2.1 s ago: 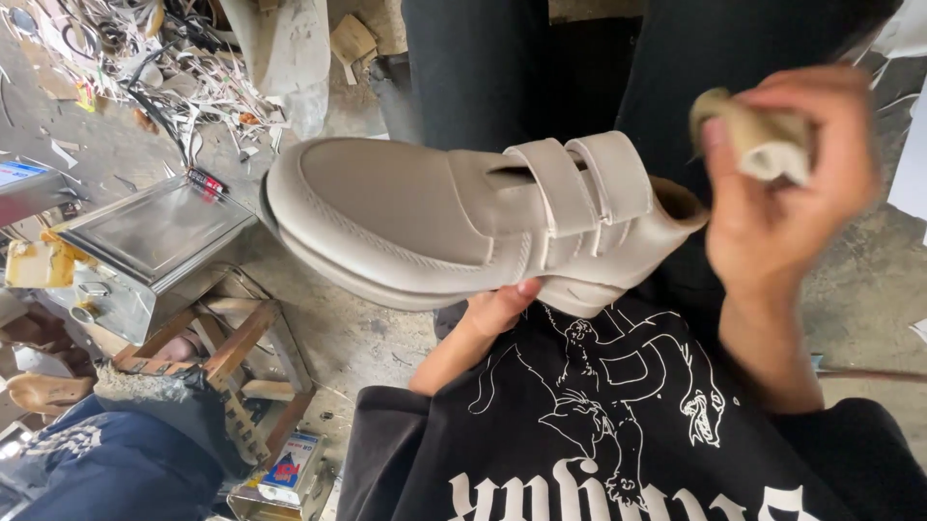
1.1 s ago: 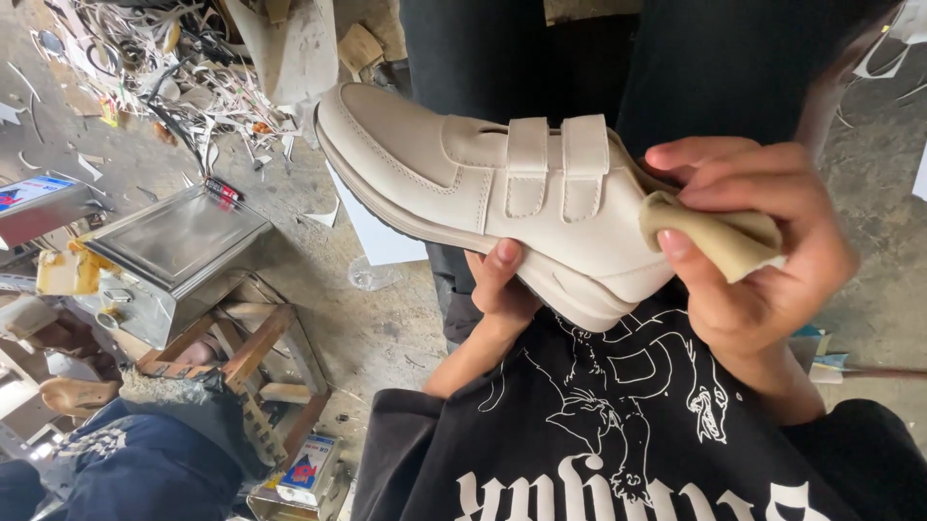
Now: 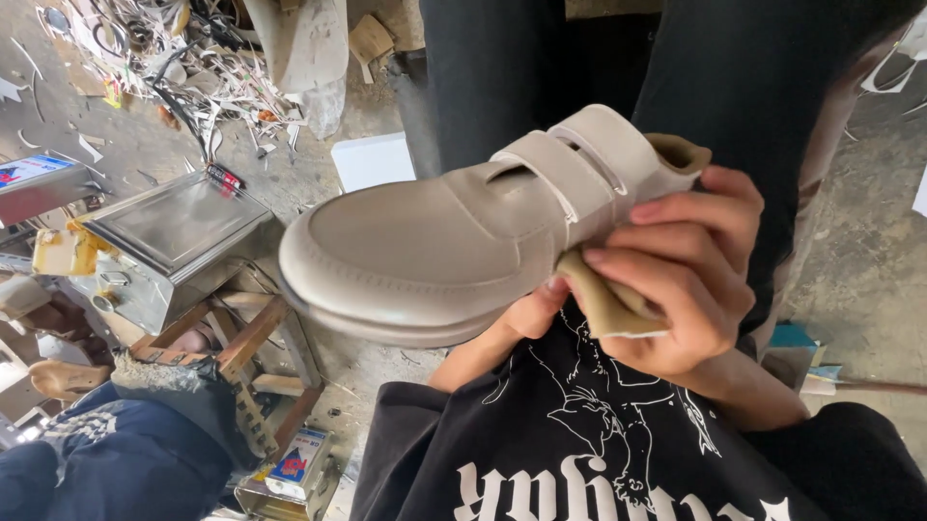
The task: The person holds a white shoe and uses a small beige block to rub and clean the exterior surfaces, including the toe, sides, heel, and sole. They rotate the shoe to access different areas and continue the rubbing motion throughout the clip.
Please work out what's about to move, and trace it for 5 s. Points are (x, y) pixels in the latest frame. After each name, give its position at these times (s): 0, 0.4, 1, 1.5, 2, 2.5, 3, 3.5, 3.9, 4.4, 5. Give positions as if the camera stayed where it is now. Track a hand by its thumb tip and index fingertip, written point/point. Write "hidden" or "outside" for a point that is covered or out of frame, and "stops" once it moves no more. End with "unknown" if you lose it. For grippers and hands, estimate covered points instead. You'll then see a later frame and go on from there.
white shoe with velcro straps: (485, 239) (448, 204) (422, 260) (442, 220) (521, 223) (508, 237) (515, 232) (452, 230) (460, 195) (481, 177) (485, 197)
rolled beige rubber cleaning block: (608, 300) (585, 299) (647, 227) (662, 247) (795, 194) (732, 263) (708, 323) (687, 245) (697, 206) (611, 357) (727, 201)
left hand: (561, 274)/(575, 234) (507, 255)/(454, 210) (520, 273)/(476, 232) (489, 259)/(456, 208) (473, 230)/(534, 169) (462, 254)/(507, 202) (474, 240)/(505, 199) (489, 275)/(469, 199) (481, 259)/(437, 179) (426, 190)/(452, 142) (434, 209)/(453, 161)
right hand: (578, 263)/(596, 257) (558, 277)/(567, 267) (600, 229)/(626, 217) (650, 214)/(675, 188) (756, 195)/(765, 159) (700, 270)/(706, 232) (673, 329)/(685, 282) (648, 245)/(641, 217) (648, 227)/(646, 195) (571, 315)/(610, 295) (695, 198)/(703, 166)

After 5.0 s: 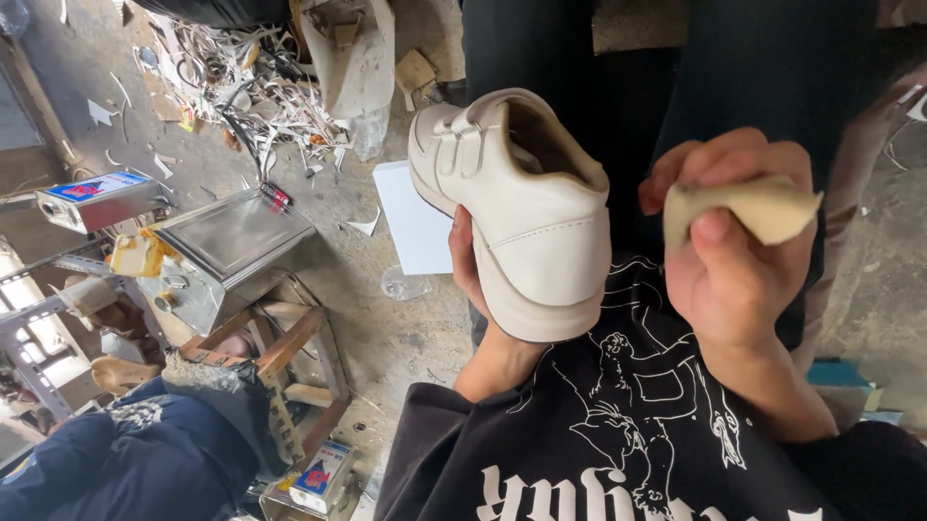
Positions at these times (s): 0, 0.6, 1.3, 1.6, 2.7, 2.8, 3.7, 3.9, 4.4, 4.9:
white shoe with velcro straps: (514, 205) (563, 236) (555, 228) (631, 257) (722, 213) (712, 205) (725, 200) (737, 208) (664, 178) (641, 193)
rolled beige rubber cleaning block: (743, 210) (703, 428) (702, 392) (894, 259) outside (911, 313) (828, 270) (901, 346) (706, 279) (701, 293)
left hand: (466, 215)/(485, 172) (511, 236)/(538, 203) (555, 217)/(610, 167) (580, 245)/(644, 200) (760, 326)/(710, 301) (740, 293)/(697, 289) (782, 273)/(723, 287) (739, 273)/(659, 292) (711, 338)/(661, 300) (658, 320)/(563, 270)
right hand: (710, 206)/(721, 177) (690, 386)/(702, 373) (690, 381)/(718, 361) (833, 228)/(853, 182) (838, 181)/(878, 160) (925, 284)/outside (793, 216)/(821, 221) (805, 370)/(754, 312) (706, 273)/(655, 276) (673, 277)/(646, 266)

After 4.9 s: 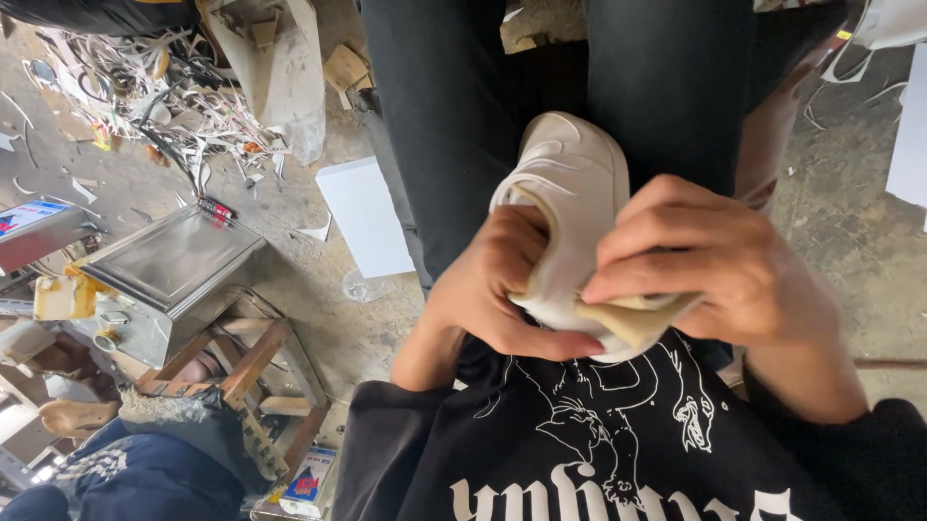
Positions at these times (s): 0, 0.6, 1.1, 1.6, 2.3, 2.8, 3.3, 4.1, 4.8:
white shoe with velcro straps: (572, 217) (553, 228) (557, 210) (549, 221) (550, 218) (546, 207) (545, 204) stops
rolled beige rubber cleaning block: (637, 314) (616, 358) (571, 319) (563, 362) (571, 286) (649, 239) (665, 231) (569, 269) (582, 291)
left hand: (599, 346)/(505, 300) (546, 392)/(467, 283) (582, 389)/(540, 327) (540, 366)/(492, 332) (536, 337)/(492, 328) (508, 328)/(489, 296) (514, 319)/(503, 299) (497, 268)/(499, 261) (519, 294)/(519, 267)
right hand: (610, 301)/(584, 289) (639, 349)/(561, 340) (563, 312)/(538, 297) (545, 324)/(551, 301) (531, 300)/(538, 282) (610, 219)/(632, 205) (617, 232)/(626, 225) (543, 262)/(542, 266) (555, 278)/(550, 271)

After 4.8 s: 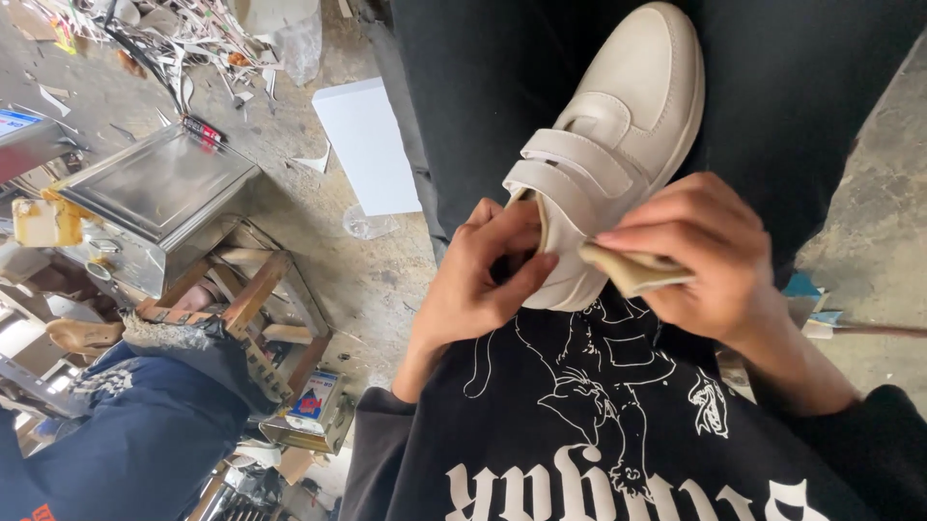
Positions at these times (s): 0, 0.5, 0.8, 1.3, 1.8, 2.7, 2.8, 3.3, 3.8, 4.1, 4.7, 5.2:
white shoe with velcro straps: (605, 156) (634, 177) (652, 156) (638, 172) (643, 172) (618, 166) (614, 165) (593, 171) (605, 165) (597, 160) (604, 162) (596, 166)
rolled beige rubber cleaning block: (633, 269) (816, 216) (557, 254) (710, 199) (735, 223) (736, 208) (710, 202) (702, 200) (625, 241) (623, 238) (647, 226) (600, 268)
left hand: (556, 265)/(559, 232) (510, 255)/(514, 238) (532, 260)/(553, 238) (527, 251)/(549, 228) (526, 250)/(547, 228) (566, 222)/(556, 189) (582, 221)/(576, 198) (499, 159)/(503, 167) (510, 138)/(510, 155) (506, 130)/(505, 147) (507, 128)/(506, 141) (501, 128)/(500, 140)
right hand: (603, 251)/(597, 242) (779, 244)/(777, 186) (566, 264)/(550, 227) (652, 199)/(678, 168) (652, 248)/(673, 230) (698, 204)/(714, 183) (671, 201)/(695, 172) (663, 185)/(684, 170) (596, 209)/(614, 202) (593, 206)/(608, 198) (620, 207)/(647, 192) (594, 223)/(608, 214)

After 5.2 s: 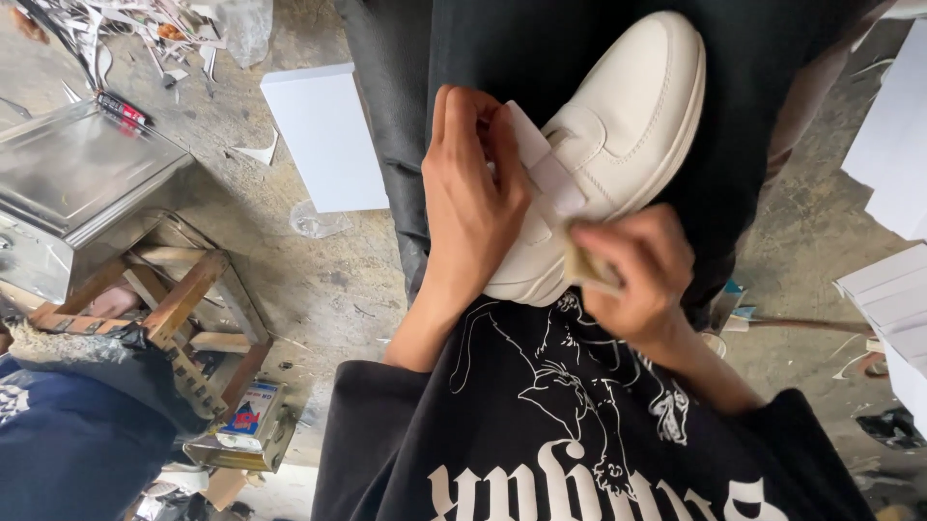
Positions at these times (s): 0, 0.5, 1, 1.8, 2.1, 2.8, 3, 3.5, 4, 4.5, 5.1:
white shoe with velcro straps: (591, 156) (593, 155) (596, 152) (602, 154) (614, 160) (588, 165) (593, 165) (587, 174) (584, 172) (582, 175) (580, 183)
rolled beige rubber cleaning block: (587, 260) (604, 242) (806, 167) (616, 229) (696, 209) (687, 189) (558, 310) (542, 286) (561, 296) (535, 308) (618, 264)
left hand: (496, 113)/(495, 125) (496, 116)/(495, 127) (497, 112)/(492, 123) (500, 110)/(495, 125) (554, 241)/(521, 206) (510, 185)/(504, 215) (499, 169)/(496, 203) (503, 172)/(498, 203) (503, 166)/(500, 200) (516, 177)/(509, 212) (505, 178)/(492, 219)
right hand: (581, 215)/(595, 207) (585, 206)/(609, 206) (731, 157)/(761, 160) (614, 193)/(606, 198) (668, 208)/(684, 192) (646, 184)/(668, 172) (556, 278)/(550, 276) (543, 260)/(532, 255) (549, 258)/(541, 256) (526, 277)/(522, 279) (585, 228)/(605, 233)

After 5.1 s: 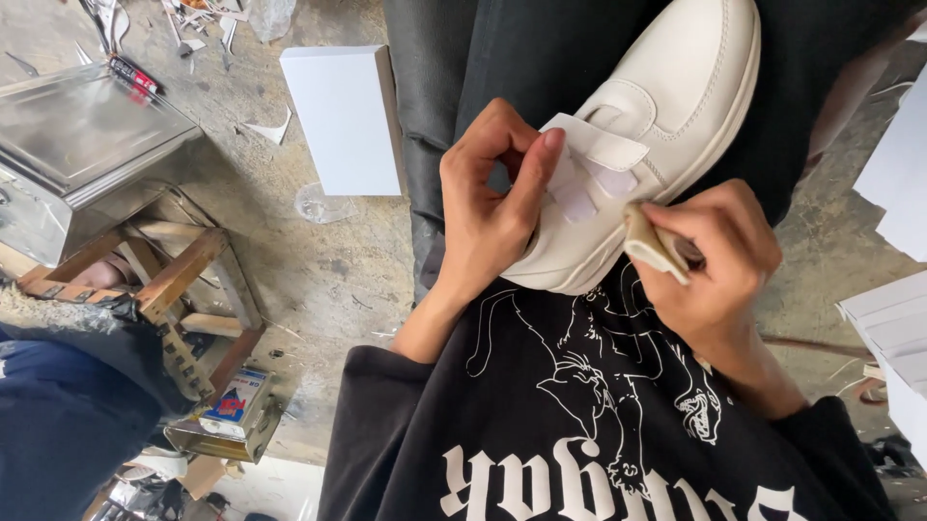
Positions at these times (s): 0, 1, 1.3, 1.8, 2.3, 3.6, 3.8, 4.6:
white shoe with velcro straps: (633, 142) (637, 135) (646, 134) (667, 127) (655, 129) (655, 148) (655, 120) (684, 46)
rolled beige rubber cleaning block: (653, 243) (567, 253) (757, 218) (797, 187) (793, 165) (916, 132) outside outside
left hand: (553, 132)/(532, 179) (554, 126)/(533, 174) (574, 167)/(557, 194) (639, 207)/(622, 125) (657, 248)/(649, 192) (587, 278)/(573, 294) (582, 267)/(587, 277) (632, 171)/(598, 178)
right hand: (621, 204)/(641, 210) (550, 229)/(571, 222) (689, 211)/(716, 212) (755, 163)/(791, 162) (755, 142)/(785, 143) (845, 106)/(876, 97) (909, 104)/outside outside

